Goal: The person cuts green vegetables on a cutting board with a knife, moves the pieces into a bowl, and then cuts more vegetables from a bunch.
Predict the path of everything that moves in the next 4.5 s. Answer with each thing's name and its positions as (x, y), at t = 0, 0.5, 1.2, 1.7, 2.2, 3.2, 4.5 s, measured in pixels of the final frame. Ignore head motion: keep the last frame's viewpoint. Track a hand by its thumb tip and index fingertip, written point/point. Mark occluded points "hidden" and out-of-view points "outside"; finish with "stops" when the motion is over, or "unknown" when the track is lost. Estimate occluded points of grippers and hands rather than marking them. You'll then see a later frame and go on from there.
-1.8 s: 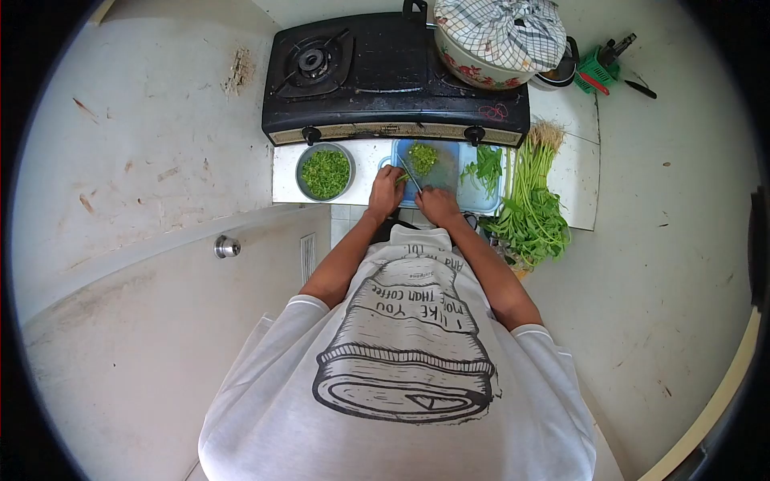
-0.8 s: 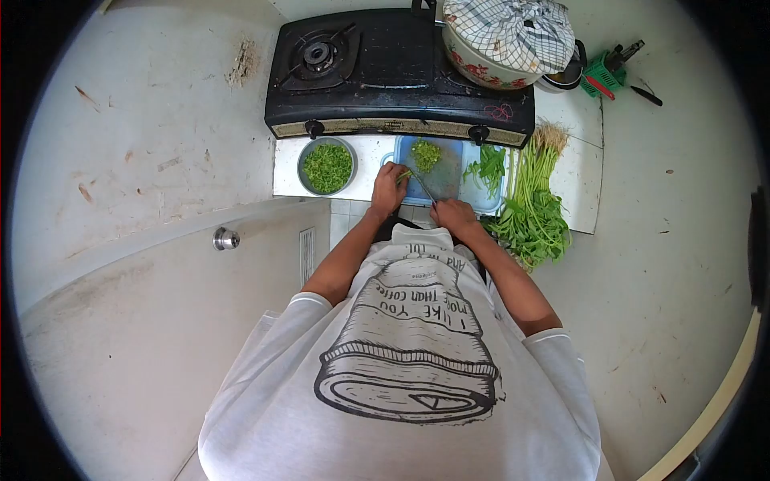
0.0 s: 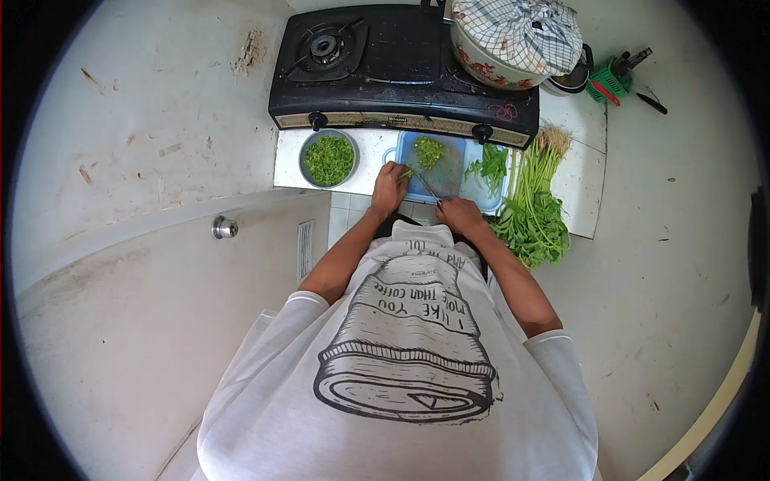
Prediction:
small kitchen knife: (430, 189) (418, 172) stops
right hand: (437, 210)/(447, 213) (424, 189)/(433, 192) (418, 190)/(430, 193) (416, 190)/(428, 194) (419, 191)/(431, 195) (413, 185)/(425, 189) (411, 186)/(424, 190)

